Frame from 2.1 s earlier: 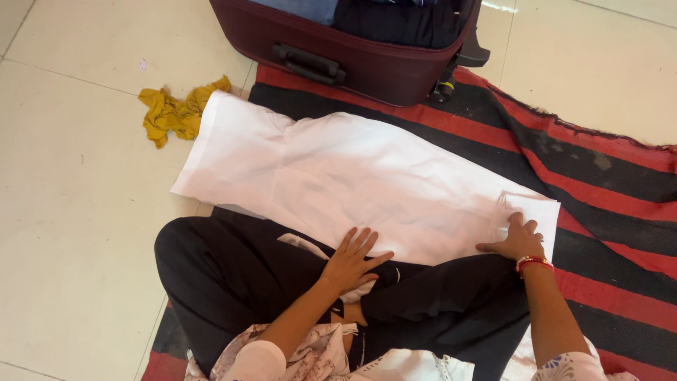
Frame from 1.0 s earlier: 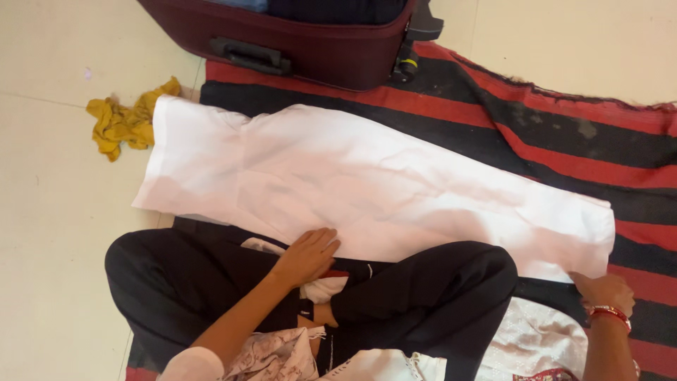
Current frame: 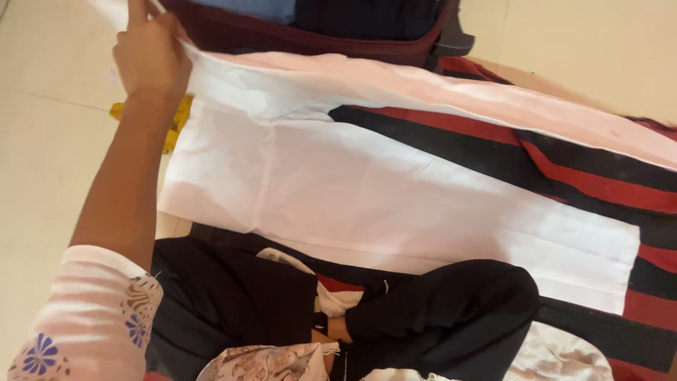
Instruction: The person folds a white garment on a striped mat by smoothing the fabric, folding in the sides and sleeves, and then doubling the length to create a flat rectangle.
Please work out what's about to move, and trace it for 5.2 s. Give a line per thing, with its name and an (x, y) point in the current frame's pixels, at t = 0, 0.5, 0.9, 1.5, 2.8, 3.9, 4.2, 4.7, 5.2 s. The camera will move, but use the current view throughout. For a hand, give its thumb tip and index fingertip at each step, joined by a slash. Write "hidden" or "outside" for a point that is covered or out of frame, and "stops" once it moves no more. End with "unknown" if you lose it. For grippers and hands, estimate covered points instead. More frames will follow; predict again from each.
white trousers: (394, 196) (394, 192) (396, 175) (399, 177) (393, 201) (393, 204) (391, 204) (385, 198) (328, 178)
left hand: (170, 49)/(182, 48) (197, 86)/(189, 75) (225, 169)/(221, 137) (284, 189)/(295, 179) (289, 249)/(309, 239) (327, 270)/(328, 271) (332, 262)/(331, 266) (323, 244)/(319, 248) (262, 222)/(251, 219)
right hand: (658, 222)/(652, 221) (659, 222)/(653, 221) (639, 239)/(636, 235) (598, 256)/(618, 248) (589, 298)/(614, 301) (434, 159)/(433, 142) (414, 156)/(422, 148) (407, 147)/(410, 140) (353, 106)/(358, 97)

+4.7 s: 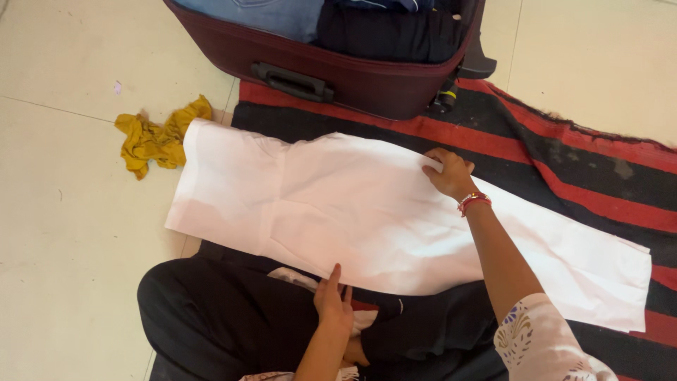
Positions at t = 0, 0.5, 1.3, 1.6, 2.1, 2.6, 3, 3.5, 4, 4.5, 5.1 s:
white trousers: (402, 220) (349, 202) (356, 207) (357, 210) (364, 205) (363, 201) (361, 198) (359, 202) (405, 217) (417, 222) (424, 223)
left hand: (339, 267)/(333, 270) (281, 248)/(268, 244) (282, 255)/(250, 244) (298, 261)/(243, 258) (452, 228)/(445, 183) (432, 208)/(423, 163) (439, 231)/(435, 188) (438, 237)/(433, 196) (443, 257)/(445, 214) (307, 217)/(299, 187) (325, 192)/(322, 168)
right hand: (425, 168)/(427, 161) (375, 129)/(379, 119) (538, 260)/(571, 272) (556, 269)/(568, 275) (560, 224)/(566, 217) (559, 212)/(563, 213) (548, 237)/(575, 239) (548, 241)/(559, 248) (636, 263)/(658, 267) (645, 271)/outside (335, 257)/(331, 194)

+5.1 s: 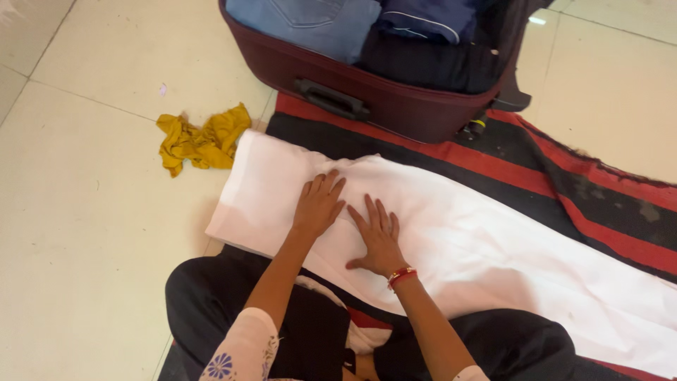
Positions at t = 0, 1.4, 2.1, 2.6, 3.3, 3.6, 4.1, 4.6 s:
white trousers: (439, 243) (429, 252) (406, 261) (393, 255) (402, 253) (414, 255) (392, 256) (407, 247)
left hand: (343, 203)/(343, 179) (225, 221)/(213, 213) (238, 201)/(225, 198) (248, 203)/(222, 199) (243, 202)/(224, 195) (240, 213)/(225, 210) (239, 216)/(226, 219) (223, 201)/(239, 195)
right hand: (347, 268)/(349, 206) (305, 313)/(294, 298) (279, 287)/(261, 270) (248, 257)/(229, 237) (276, 208)/(279, 186) (312, 143)/(299, 115) (324, 115)/(293, 72) (265, 230)/(238, 210)

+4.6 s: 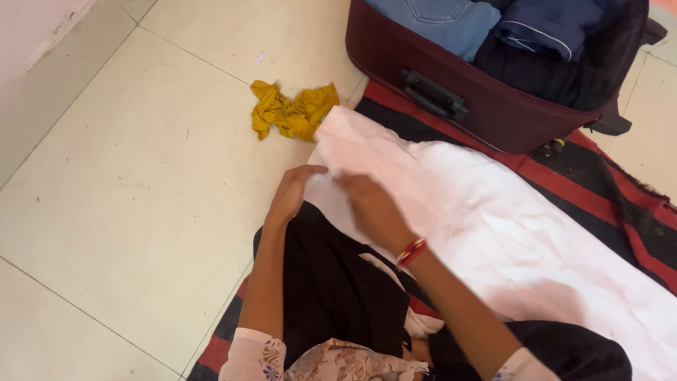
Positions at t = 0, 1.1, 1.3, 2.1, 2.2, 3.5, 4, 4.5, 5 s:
white trousers: (497, 238) (493, 243) (488, 242) (485, 242) (484, 242) (471, 232) (478, 231) (478, 231) (458, 238)
left hand: (309, 173)/(323, 170) (299, 181)/(291, 173) (292, 185)/(288, 174) (286, 180)/(283, 171) (292, 173)/(286, 171) (296, 169)/(273, 133) (363, 92)/(358, 40) (432, 226)/(433, 211) (400, 275)/(423, 255)
right hand: (355, 203)/(336, 180) (456, 295)/(455, 285) (459, 300)/(456, 292) (443, 303)/(451, 282) (442, 301)/(450, 281) (472, 302)/(476, 283) outside outside (628, 363)/outside

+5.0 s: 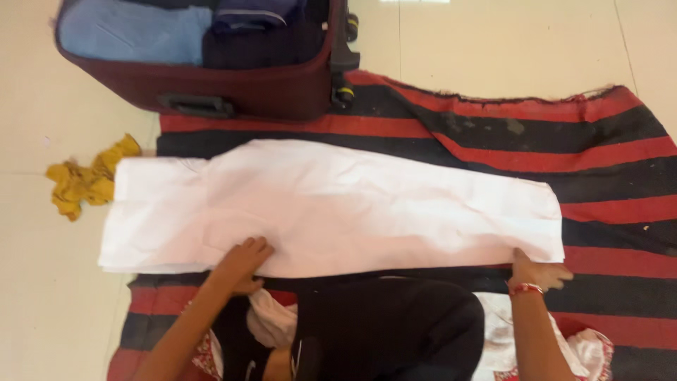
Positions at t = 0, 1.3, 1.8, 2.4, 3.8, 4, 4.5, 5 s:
white trousers: (333, 210) (347, 216) (349, 195) (347, 175) (348, 194) (343, 194) (341, 190) (349, 191)
left hand: (256, 279)/(271, 249) (240, 275)/(248, 252) (225, 136)/(208, 129) (278, 161)/(263, 116) (320, 269)/(313, 268) (353, 240)/(357, 222) (365, 224)/(375, 198) (345, 260)/(355, 223)
right hand: (517, 252)/(564, 267) (540, 254)/(558, 265) (515, 220)/(533, 205) (513, 140)/(547, 123) (582, 252)/(586, 250) (559, 251)/(569, 247) (440, 268)/(438, 254) (431, 256)/(438, 236)

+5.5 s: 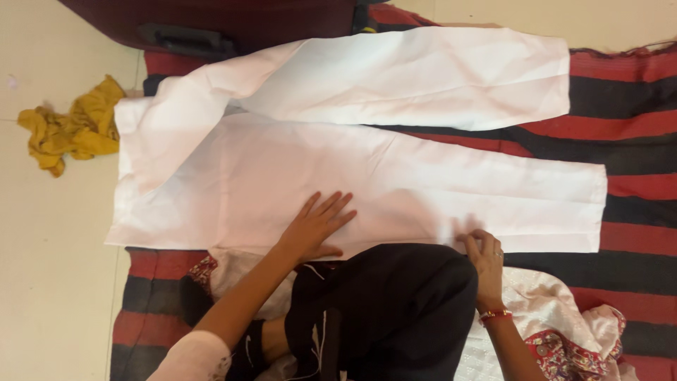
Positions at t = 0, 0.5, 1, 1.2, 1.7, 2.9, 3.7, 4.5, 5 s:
white trousers: (351, 175) (349, 178) (346, 169) (350, 165) (350, 162) (345, 187) (343, 190) (360, 187) (363, 187)
left hand: (341, 254)/(355, 211) (331, 259)/(343, 257) (257, 82)/(252, 68) (270, 106)/(264, 103) (233, 190)/(227, 181) (239, 247)/(228, 234) (276, 250)/(278, 247) (130, 222)/(125, 236) (138, 226)/(129, 238)
right hand: (452, 252)/(460, 238) (518, 246)/(534, 235) (464, 130)/(477, 101) (421, 107)/(424, 68) (530, 104)/(526, 105) (558, 251)/(552, 249) (408, 259)/(411, 251) (408, 249)/(428, 244) (409, 247)/(428, 247)

